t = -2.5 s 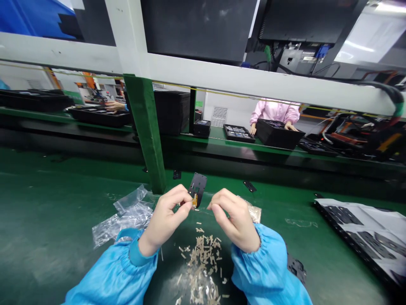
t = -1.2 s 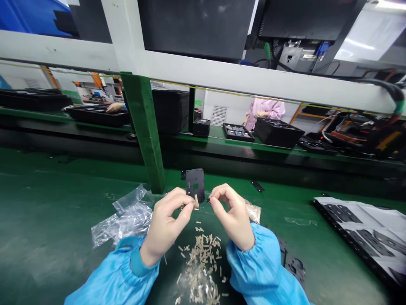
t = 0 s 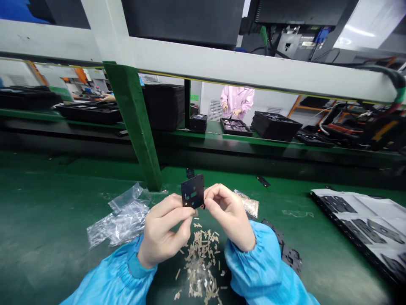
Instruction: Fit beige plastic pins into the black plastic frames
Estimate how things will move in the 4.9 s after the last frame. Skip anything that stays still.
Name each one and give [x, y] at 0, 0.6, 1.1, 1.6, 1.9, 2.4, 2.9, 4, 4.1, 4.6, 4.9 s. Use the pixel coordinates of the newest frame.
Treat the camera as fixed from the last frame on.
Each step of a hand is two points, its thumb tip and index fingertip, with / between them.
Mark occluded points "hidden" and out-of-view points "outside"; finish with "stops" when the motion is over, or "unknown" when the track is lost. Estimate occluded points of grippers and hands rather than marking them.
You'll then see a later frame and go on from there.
small bunch of beige strips: [195, 213] [195, 213] [195, 215] [194, 216] [191, 214] [188, 213] [182, 219] [189, 210] [189, 210] [186, 209] [192, 212]
left hand: [187, 212]/[197, 218] [187, 213]/[196, 219] [187, 214]/[196, 220] [185, 215]/[196, 222] [183, 212]/[193, 221] [182, 212]/[189, 222] [180, 216]/[185, 227] [188, 211]/[189, 224] [189, 209]/[190, 221] [185, 209]/[189, 223] [189, 213]/[194, 222]
right hand: [205, 199]/[208, 204] [209, 202]/[209, 208] [208, 202]/[209, 210] [207, 202]/[209, 209] [207, 204]/[208, 210] [206, 207]/[210, 212] [202, 216]/[208, 219] [208, 210]/[207, 217] [208, 210]/[205, 213] [196, 223]/[202, 208] [204, 202]/[208, 218]

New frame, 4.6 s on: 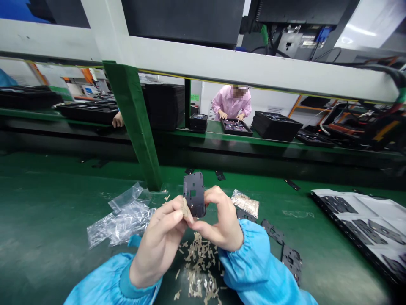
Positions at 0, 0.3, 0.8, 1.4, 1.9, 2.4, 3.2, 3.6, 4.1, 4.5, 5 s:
black plastic frame: [194, 194] [192, 191] [198, 173] [219, 181] stops
black plastic frame: [219, 175] [219, 175] [219, 175] [223, 176] [184, 165] hidden [165, 184] [171, 183] [176, 182] [183, 184] [185, 184]
small bunch of beige strips: [186, 209] [192, 212] [173, 184] [177, 187] [192, 189] [193, 192] [192, 195] [193, 196] [192, 195] [192, 202] [191, 202]
left hand: [185, 209]/[189, 223] [189, 213]/[194, 223] [172, 185]/[172, 198] [175, 187]/[177, 198] [190, 190]/[194, 198] [191, 194]/[194, 203] [189, 197]/[193, 205] [189, 197]/[192, 205] [187, 198]/[190, 208] [187, 202]/[191, 211] [185, 201]/[187, 212]
right hand: [196, 224]/[201, 208] [204, 202]/[208, 218] [206, 178]/[209, 175] [225, 177]/[227, 175] [211, 169]/[209, 171] [197, 197]/[193, 197] [196, 197]/[191, 197] [197, 197]/[192, 199] [206, 196]/[200, 200] [199, 202]/[194, 204] [205, 198]/[200, 205]

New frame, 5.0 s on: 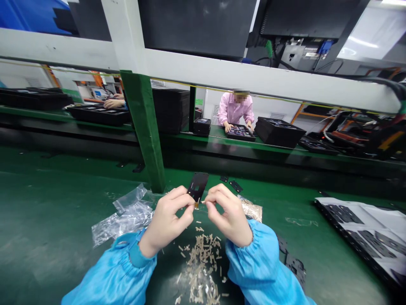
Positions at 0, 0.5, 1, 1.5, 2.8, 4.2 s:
black plastic frame: [198, 186] [201, 192] [202, 195] [201, 191] [193, 191] [194, 192]
left hand: [190, 203]/[192, 215] [191, 205]/[187, 219] [192, 208]/[190, 222] [192, 205]/[191, 220] [192, 210]/[199, 215] [191, 212]/[196, 223]

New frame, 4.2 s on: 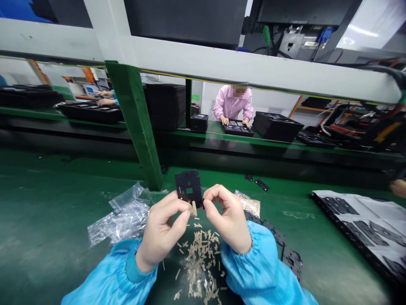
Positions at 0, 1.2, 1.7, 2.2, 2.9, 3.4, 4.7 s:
black plastic frame: [189, 190] [194, 201] [197, 199] [193, 198] [192, 194] [231, 176] [251, 181]
black plastic frame: [164, 169] [164, 169] [164, 169] [164, 169] [164, 169] [164, 169] [180, 177]
small bunch of beige strips: [193, 208] [186, 222] [190, 215] [189, 213] [195, 216] [172, 192] [189, 190]
left hand: [186, 210]/[191, 221] [186, 221]/[188, 238] [189, 216]/[188, 232] [189, 210]/[188, 226] [192, 216]/[195, 229] [168, 192]/[173, 205] [187, 189]/[188, 199]
right hand: [207, 201]/[208, 207] [201, 220]/[206, 224] [205, 214]/[207, 220] [200, 220]/[201, 209] [202, 209]/[209, 223] [228, 182]/[231, 178] [197, 190]/[190, 180]

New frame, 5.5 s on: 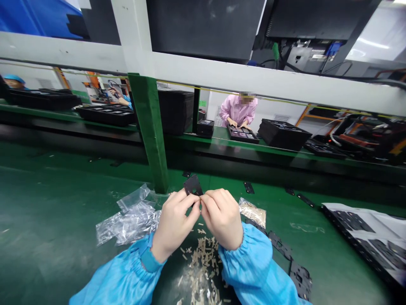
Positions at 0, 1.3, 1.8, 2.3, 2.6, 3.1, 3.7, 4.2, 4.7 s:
black plastic frame: [193, 187] [194, 187] [194, 189] [199, 190] [195, 189] [200, 195] [198, 194] [192, 188] [192, 189]
small bunch of beige strips: [200, 199] [199, 200] [199, 200] [200, 205] [197, 203] [197, 208] [198, 207] [197, 204] [197, 204]
left hand: [198, 201]/[201, 207] [196, 201]/[198, 209] [193, 203]/[196, 212] [196, 206]/[198, 214] [192, 204]/[195, 214] [194, 206]/[190, 221] [194, 205]/[192, 220] [191, 204]/[195, 214] [191, 205]/[195, 216]
right hand: [204, 200]/[200, 200] [203, 202]/[198, 204] [214, 200]/[207, 204] [205, 205]/[201, 208] [211, 202]/[206, 208] [207, 209]/[203, 212] [213, 208]/[208, 213] [212, 206]/[212, 210] [213, 207]/[213, 212]

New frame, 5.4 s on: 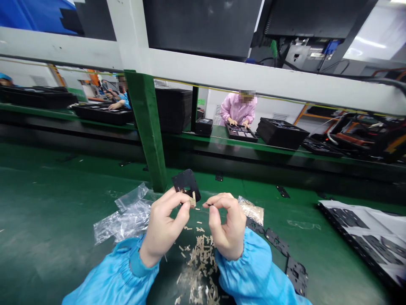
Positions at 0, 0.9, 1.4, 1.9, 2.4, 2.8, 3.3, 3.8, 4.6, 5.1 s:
black plastic frame: [187, 186] [190, 191] [189, 191] [191, 193] [190, 192] [190, 192] [190, 192] [188, 197] [193, 200] [199, 203]
small bunch of beige strips: [192, 200] [198, 205] [197, 205] [198, 207] [196, 207] [196, 207] [195, 208] [189, 214] [188, 217] [191, 213]
left hand: [187, 200]/[192, 212] [190, 206]/[197, 213] [190, 207]/[196, 214] [191, 208]/[197, 214] [189, 208]/[195, 217] [189, 207]/[195, 219] [188, 208]/[193, 220] [184, 210]/[187, 225] [188, 212]/[184, 229] [190, 210]/[188, 227]
right hand: [213, 208]/[211, 211] [207, 202]/[206, 208] [208, 202]/[207, 209] [206, 200]/[207, 205] [206, 201]/[207, 206] [208, 203]/[210, 208] [208, 205]/[209, 209] [206, 211]/[209, 216] [204, 214]/[207, 225] [208, 216]/[205, 224]

